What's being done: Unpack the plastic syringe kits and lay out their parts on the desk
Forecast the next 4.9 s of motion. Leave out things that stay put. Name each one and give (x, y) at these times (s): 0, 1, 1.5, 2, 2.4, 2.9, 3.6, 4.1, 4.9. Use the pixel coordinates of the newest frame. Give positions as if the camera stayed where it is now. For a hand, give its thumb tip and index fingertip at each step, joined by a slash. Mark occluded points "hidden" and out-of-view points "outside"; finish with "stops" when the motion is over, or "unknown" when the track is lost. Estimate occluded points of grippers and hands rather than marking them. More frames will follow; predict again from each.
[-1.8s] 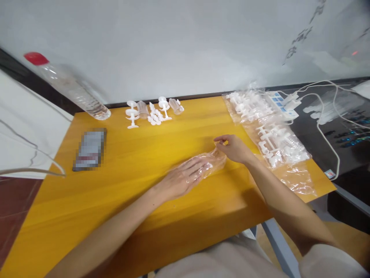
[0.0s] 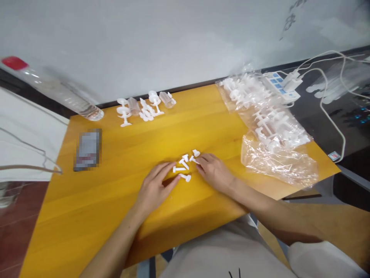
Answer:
white nozzle: (186, 178) (176, 86) (173, 94) (168, 94) (168, 94) (168, 94) (168, 94) (168, 94) hidden
white nozzle: (193, 160) (180, 98) (178, 100) (175, 98) (173, 97) (173, 97) (173, 97) (173, 97) hidden
white nozzle: (179, 169) (179, 169) (179, 169) (179, 169) (162, 158) (175, 101) (172, 102) (172, 102) hidden
white nozzle: (196, 153) (196, 153) (196, 153) (196, 153) (199, 146) (182, 103) (176, 103) (176, 103) hidden
white nozzle: (184, 164) (184, 164) (184, 164) (184, 164) (184, 164) (184, 164) (184, 164) (181, 160) (172, 103)
white nozzle: (186, 158) (186, 158) (186, 158) (186, 158) (186, 158) (186, 158) (186, 158) (184, 149) (179, 106)
left hand: (176, 177)/(178, 164) (178, 89)/(175, 90) (175, 96)/(171, 96) (162, 145)/(164, 137) (162, 160)/(168, 159) (178, 101)/(177, 100) (169, 114)/(170, 108) (176, 160)/(181, 159) (172, 104)/(172, 102)
right hand: (199, 165)/(195, 162) (182, 98)/(182, 94) (179, 100)/(178, 97) unknown

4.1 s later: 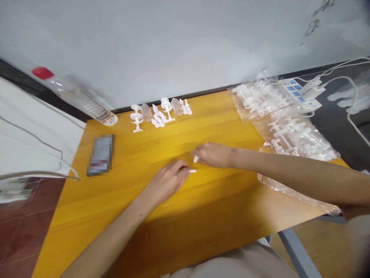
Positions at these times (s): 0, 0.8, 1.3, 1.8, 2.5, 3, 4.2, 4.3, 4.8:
clear plastic bag: (292, 189) (292, 189) (292, 189) (303, 186) (302, 193) (314, 191) (325, 184) stops
clear plastic syringe bag: hidden hidden (301, 140) (301, 140) (298, 145) (296, 142) (205, 159) (189, 163) (183, 175)
white syringe plunger: hidden hidden hidden hidden hidden hidden (200, 157) (192, 164) (190, 171)
clear syringe barrel: hidden hidden hidden hidden hidden hidden (219, 166) (208, 163) (210, 169)
white nozzle: (193, 171) (184, 110) hidden hidden hidden hidden hidden hidden hidden
white nozzle: (196, 158) (191, 113) hidden hidden hidden hidden hidden hidden hidden
left hand: (188, 171)/(192, 170) (184, 111)/(184, 109) (262, 178)/(259, 153) (274, 203)/(270, 180) (284, 215)/(272, 188) (303, 205)/(286, 180) (197, 163)/(188, 149) (187, 166)/(184, 159) (164, 189)/(169, 180)
right hand: (200, 156)/(197, 157) (198, 115)/(199, 110) (351, 186)/outside (323, 183)/(331, 172) (286, 135)/(284, 135) (288, 128)/(290, 121) (214, 150)/(208, 148) (199, 169)/(197, 150) (206, 178)/(191, 161)

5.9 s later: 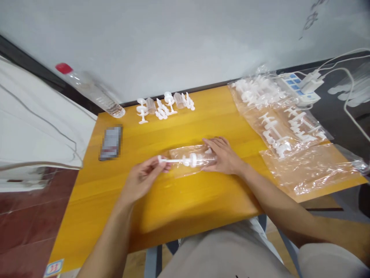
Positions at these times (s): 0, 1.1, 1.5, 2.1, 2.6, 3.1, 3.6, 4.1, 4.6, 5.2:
clear plastic syringe bag: (192, 160) (208, 170) stops
white syringe plunger: (179, 161) (182, 134) (181, 137) (179, 138) (179, 138) (177, 141) (167, 134) (170, 139) (166, 129) (170, 106)
clear syringe barrel: (203, 160) (195, 128) (195, 130) (194, 133) (194, 132) (188, 135) (181, 128) (179, 128) (176, 119) (204, 93)
short white nozzle: hidden (209, 125) (209, 126) (208, 129) (208, 128) (200, 125) (192, 121) (203, 89) (200, 92) hidden
left hand: (167, 164)/(167, 163) (190, 137)/(184, 129) (191, 140)/(185, 131) (189, 142)/(182, 131) (187, 141)/(181, 131) (176, 131)/(179, 136) (173, 134)/(169, 129) (165, 129)/(169, 132) (165, 123)/(166, 123) (170, 104)/(167, 105)
right hand: (201, 171)/(201, 141) (205, 116)/(215, 129) (204, 115)/(216, 131) (204, 117)/(216, 132) (203, 117)/(216, 133) (193, 126)/(202, 132) (184, 115)/(201, 129) (203, 93)/(203, 91) (199, 101)/(203, 100) (197, 88)/(206, 95)

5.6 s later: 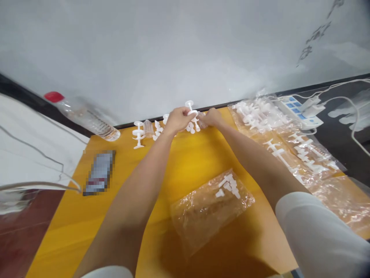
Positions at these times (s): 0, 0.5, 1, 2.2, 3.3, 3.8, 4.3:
clear plastic syringe bag: (211, 210) (211, 210) (211, 210) (206, 204) (213, 199) (217, 197) (219, 192)
white syringe plunger: (193, 115) (200, 121) (197, 123) (193, 122) stops
left hand: (195, 115)/(192, 118) (196, 116)/(195, 115) (192, 115)/(195, 111) (180, 227)/(180, 227) (186, 221)/(188, 209) (191, 215)/(196, 199) (198, 205)/(206, 198)
right hand: (196, 117)/(205, 119) (203, 111)/(209, 118) (201, 110)/(207, 117) (237, 206)/(230, 188) (237, 171)/(235, 160) stops

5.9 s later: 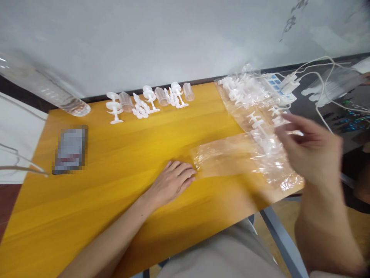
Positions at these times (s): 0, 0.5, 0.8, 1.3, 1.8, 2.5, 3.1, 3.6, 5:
clear plastic syringe bag: (234, 154) (291, 162) (286, 161) (302, 154) stops
white nozzle: hidden hidden hidden (194, 169) (206, 104) (195, 93) (196, 91) (193, 89) hidden
white nozzle: hidden hidden hidden (174, 171) (184, 130) (195, 87) (192, 94) hidden hidden
white nozzle: hidden hidden hidden (174, 180) (174, 180) (174, 180) (174, 180) (174, 180) (196, 92)
white nozzle: hidden hidden hidden (187, 172) (187, 172) (187, 172) (187, 172) (187, 172) (200, 92)
left hand: (193, 178)/(195, 176) (191, 176)/(194, 174) (192, 176)/(196, 169) (171, 184)/(173, 168) unknown
right hand: (278, 129)/(281, 115) (321, 140)/(328, 128) (283, 160)/(295, 147) (197, 173)/(193, 168) (209, 104)/(207, 104) (202, 91)/(200, 87) (196, 99)/(194, 88) (196, 97)/(192, 82) (201, 96)/(197, 91)

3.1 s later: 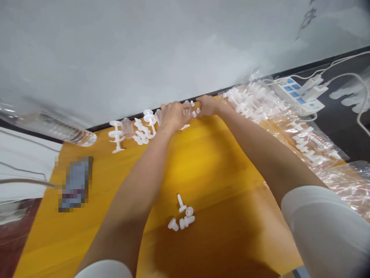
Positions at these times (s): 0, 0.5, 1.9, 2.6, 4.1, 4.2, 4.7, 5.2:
long white nozzle: (181, 203) (181, 203) (181, 203) (178, 191) hidden hidden hidden hidden
white nozzle: (173, 225) (173, 225) (197, 112) (194, 124) hidden hidden hidden hidden
white nozzle: (190, 211) (190, 211) (202, 111) (197, 121) hidden hidden hidden hidden
white nozzle: (190, 220) (190, 220) (190, 220) (189, 216) (203, 125) hidden hidden hidden
white nozzle: (183, 223) (183, 223) (183, 223) (183, 223) (202, 150) (205, 123) (205, 117) hidden
bagged syringe kit: hidden hidden hidden (245, 108) (245, 108) (247, 106) (245, 103) (223, 101)
left hand: (191, 116)/(189, 111) (178, 124)/(173, 116) (200, 115)/(199, 111) (175, 195)/(180, 192) (205, 151)/(203, 147) (209, 128)/(209, 123) (210, 117)/(210, 111) (236, 123)/(219, 81)
right hand: (199, 117)/(197, 104) (198, 116)/(194, 99) (204, 114)/(200, 108) (200, 212)/(196, 214) (258, 118)/(260, 114) (253, 118)/(258, 108) (253, 114)/(248, 116) (236, 36)/(231, 53)

